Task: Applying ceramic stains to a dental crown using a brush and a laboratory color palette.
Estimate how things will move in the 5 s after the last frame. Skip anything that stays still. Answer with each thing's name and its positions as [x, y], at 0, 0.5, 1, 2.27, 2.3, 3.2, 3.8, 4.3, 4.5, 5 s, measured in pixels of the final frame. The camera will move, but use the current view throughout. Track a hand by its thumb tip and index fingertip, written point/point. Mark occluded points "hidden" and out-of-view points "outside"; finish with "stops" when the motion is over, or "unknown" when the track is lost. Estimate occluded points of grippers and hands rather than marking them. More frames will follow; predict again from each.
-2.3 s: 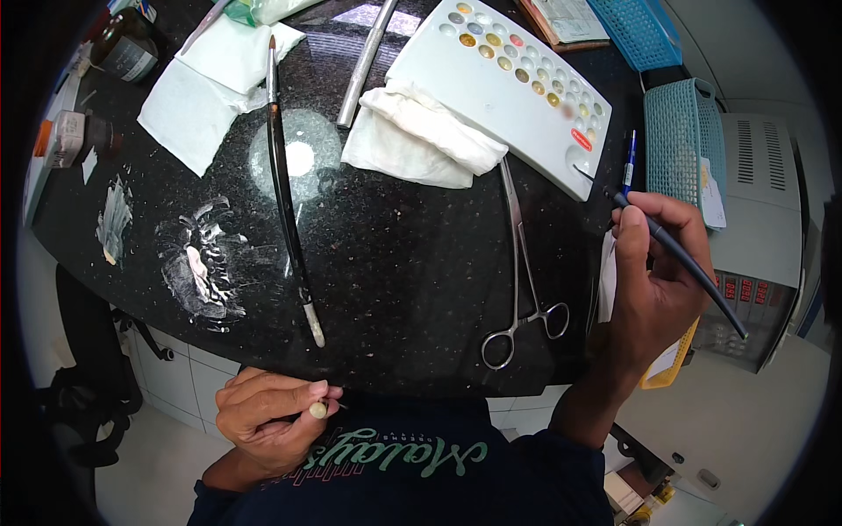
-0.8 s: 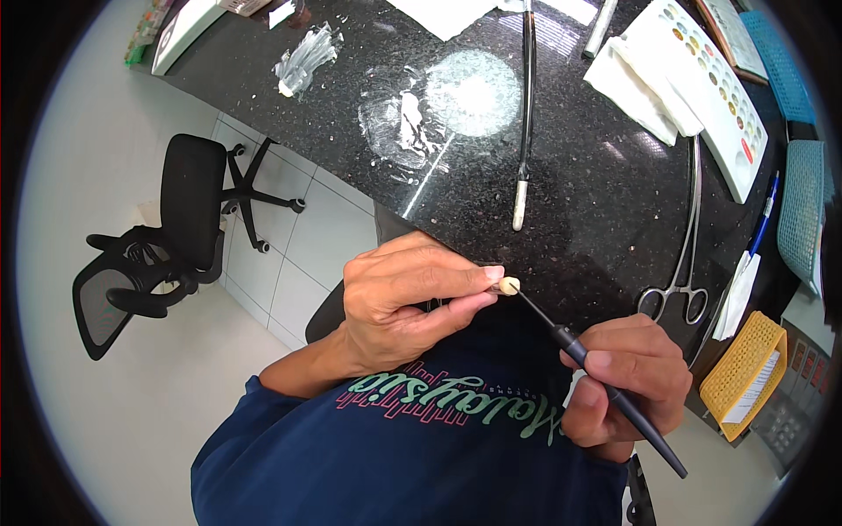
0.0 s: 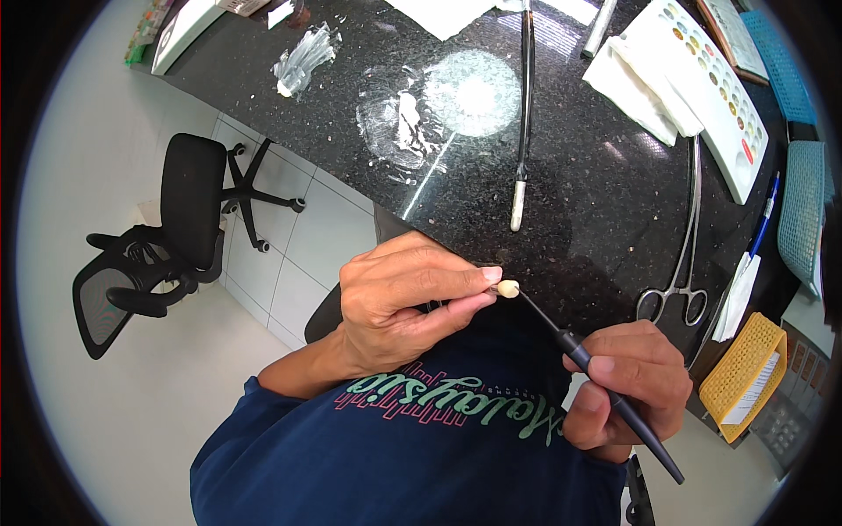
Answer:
dark-handled fine staining brush: [609, 391] [609, 393] [606, 394] [788, 278] [788, 278] [608, 381] [605, 390] [606, 380] stops
ivory dental crown: [508, 288] [508, 289] [506, 289] [467, 293] [467, 292] [513, 285] stops
left hand: [486, 295]/[490, 276] [487, 295]/[491, 276] [486, 293]/[490, 276] [467, 292]/[475, 279] [467, 292]/[475, 279] [490, 294]/[492, 275] stops
right hand: [567, 371]/[600, 357] [566, 370]/[599, 356] [567, 374]/[596, 361] [772, 235]/[781, 224] [772, 235]/[780, 223] [576, 369]/[606, 353] [566, 377]/[598, 365] [574, 371]/[604, 356] [574, 370]/[605, 355] [577, 370]/[611, 355]

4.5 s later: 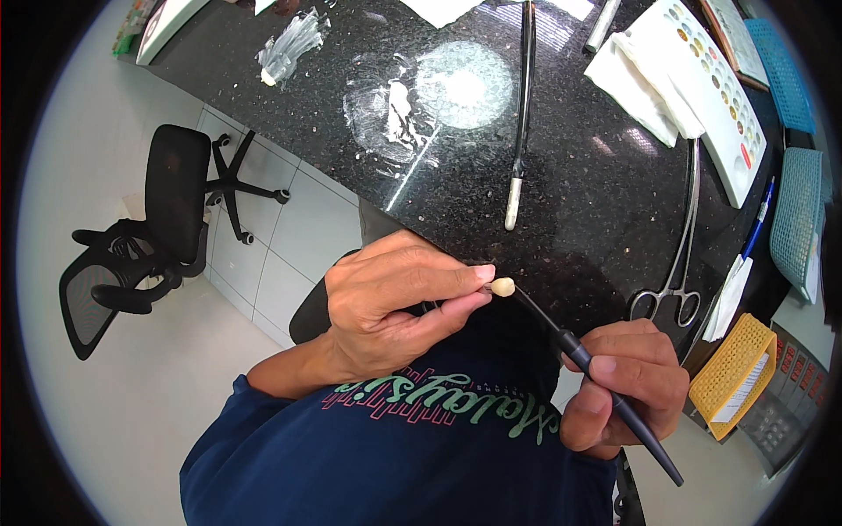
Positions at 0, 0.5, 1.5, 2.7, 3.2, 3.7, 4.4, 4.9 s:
dark-handled fine staining brush: [603, 384] [606, 379] [778, 277] [630, 391] [614, 375] [609, 386] [600, 376] [602, 378]
steel locking forceps with rubber band: [484, 288] [486, 287] [500, 366] [513, 359] [512, 359] [514, 359] [508, 342] [508, 348]
ivory dental crown: [504, 286] [505, 286] [489, 272] [537, 254] [539, 260] [536, 263] [520, 265] [524, 267]
right hand: [569, 373]/[603, 359] [574, 373]/[609, 359] [758, 230]/[767, 216] [594, 396]/[649, 378] [582, 360]/[617, 341] [575, 371]/[614, 351] [564, 366]/[599, 347] [563, 372]/[601, 359]

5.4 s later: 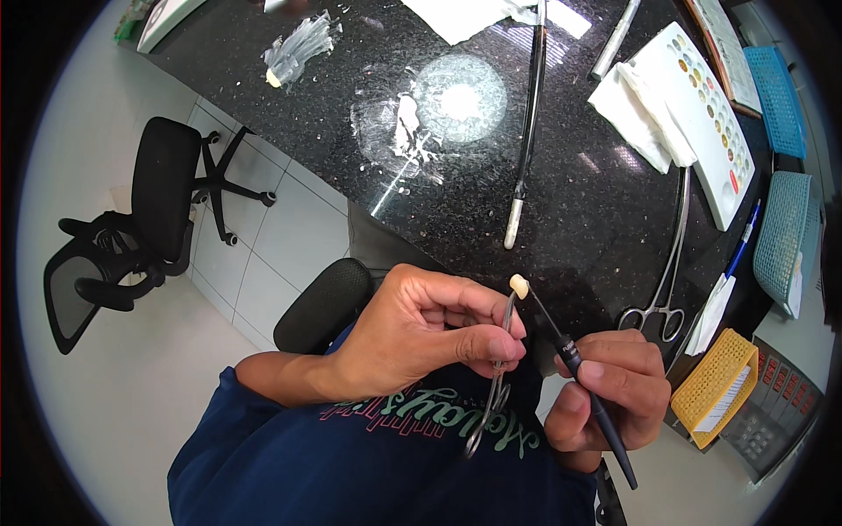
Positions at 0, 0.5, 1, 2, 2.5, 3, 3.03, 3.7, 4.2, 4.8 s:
dark-handled fine staining brush: [587, 385] [583, 395] [593, 392] [637, 388] [753, 319] [759, 314] [758, 311] hidden hidden [758, 62]
steel locking forceps with rubber band: [500, 368] [501, 373] [498, 370] [482, 350] [470, 336] [480, 346] [483, 347] [431, 326] hidden hidden
ivory dental crown: [520, 285] [523, 286] [522, 278] [480, 280] [456, 277] [484, 276] [493, 273] [448, 307] [400, 291] [376, 320]
left hand: [508, 343]/[511, 331] [512, 348]/[509, 336] [510, 336]/[514, 329] [483, 329]/[495, 320] [471, 315]/[480, 309] [489, 318]/[493, 308] [492, 318]/[499, 308] [446, 310]/[452, 292] [407, 288]/[398, 269] [384, 303]/[371, 290]
right hand: [552, 376]/[587, 368] [546, 379]/[586, 373] [551, 388]/[592, 388] [620, 379]/[654, 365] [746, 283]/[755, 273] [753, 282]/[755, 273] [754, 282]/[754, 273] unknown

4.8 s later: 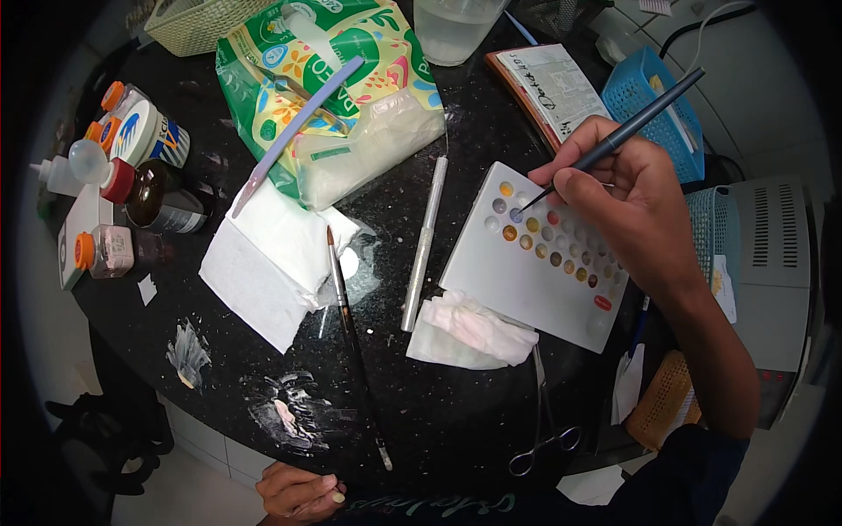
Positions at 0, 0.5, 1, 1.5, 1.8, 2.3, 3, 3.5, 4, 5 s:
dark-handled fine staining brush: [616, 138] [616, 150] [611, 152] [643, 174] [747, 425] outside outside outside outside outside
steel locking forceps with rubber band: hidden hidden hidden hidden [353, 479] [316, 459] stops
ivory dental crown: [338, 497] [332, 496] [332, 499] [342, 490] [370, 478] [381, 475] [381, 480] [382, 483] [383, 484] [377, 479]
left hand: [339, 483]/[326, 480] [333, 483]/[327, 480] [332, 484]/[326, 479] [340, 481]/[331, 479] [359, 475]/[344, 471] [354, 466]/[346, 466] [352, 469]/[348, 467] stops
right hand: [562, 174]/[560, 174] [560, 190]/[556, 187] [559, 191]/[553, 187] [593, 200]/[584, 193] [726, 421]/[724, 367] outside [434, 515]/[436, 513] [433, 517]/[437, 515] [432, 518]/[440, 513] outside/[581, 519]

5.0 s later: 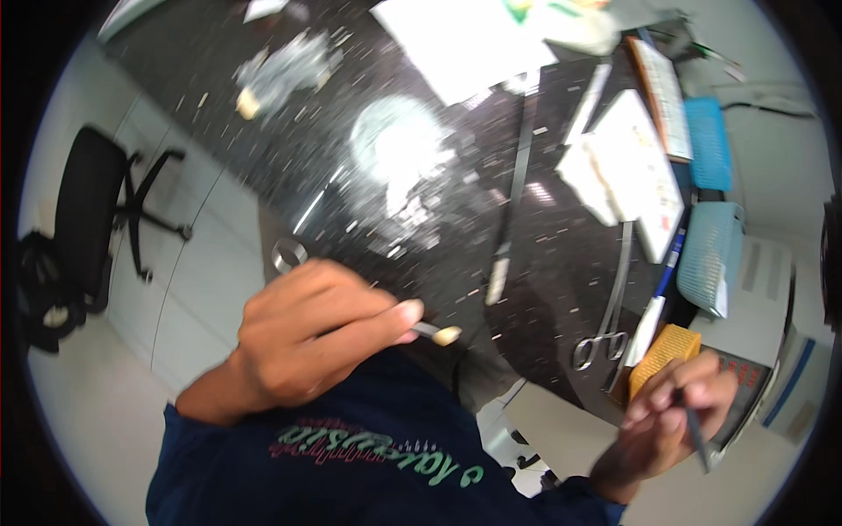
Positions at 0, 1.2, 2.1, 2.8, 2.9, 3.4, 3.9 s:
dark-handled fine staining brush: [688, 418] [705, 131] [711, 129] [656, 432] [605, 422] [547, 405] [544, 404]
ivory dental crown: [447, 335] hidden hidden [472, 309] [464, 314] [467, 320] [470, 324]
left hand: [402, 333]/[415, 310] [359, 353]/[364, 342] [358, 347]/[370, 337] [419, 317]/[419, 297] [418, 319]/[418, 299] [418, 323]/[424, 301] [415, 327]/[426, 301]
right hand: [676, 410]/[690, 376] [668, 131]/[667, 128] [674, 129]/[673, 129] [648, 452]/[680, 415] [587, 428]/[631, 399] [514, 397]/[546, 379] [510, 398]/[540, 382]

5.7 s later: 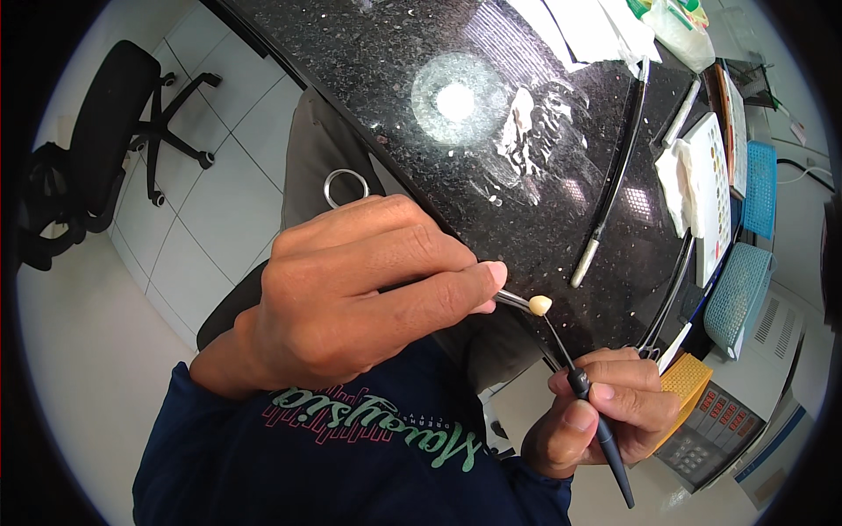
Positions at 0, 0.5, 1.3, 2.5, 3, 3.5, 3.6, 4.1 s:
dark-handled fine staining brush: [593, 409] [592, 416] [800, 292] [770, 199] [781, 382] [597, 402] [592, 396] [572, 382]
steel locking forceps with rubber band: hidden [430, 257] hidden [396, 340] [493, 333] [484, 340] stops
ivory dental crown: hidden [538, 308] [460, 320] [355, 330] [471, 263] [499, 242] stops
right hand: [550, 398]/[597, 385] [556, 407]/[594, 396] [791, 258]/[786, 250] [738, 171]/[738, 172] [778, 405]/[788, 361] [557, 383]/[616, 374] [553, 375]/[604, 366] [532, 373]/[586, 356]

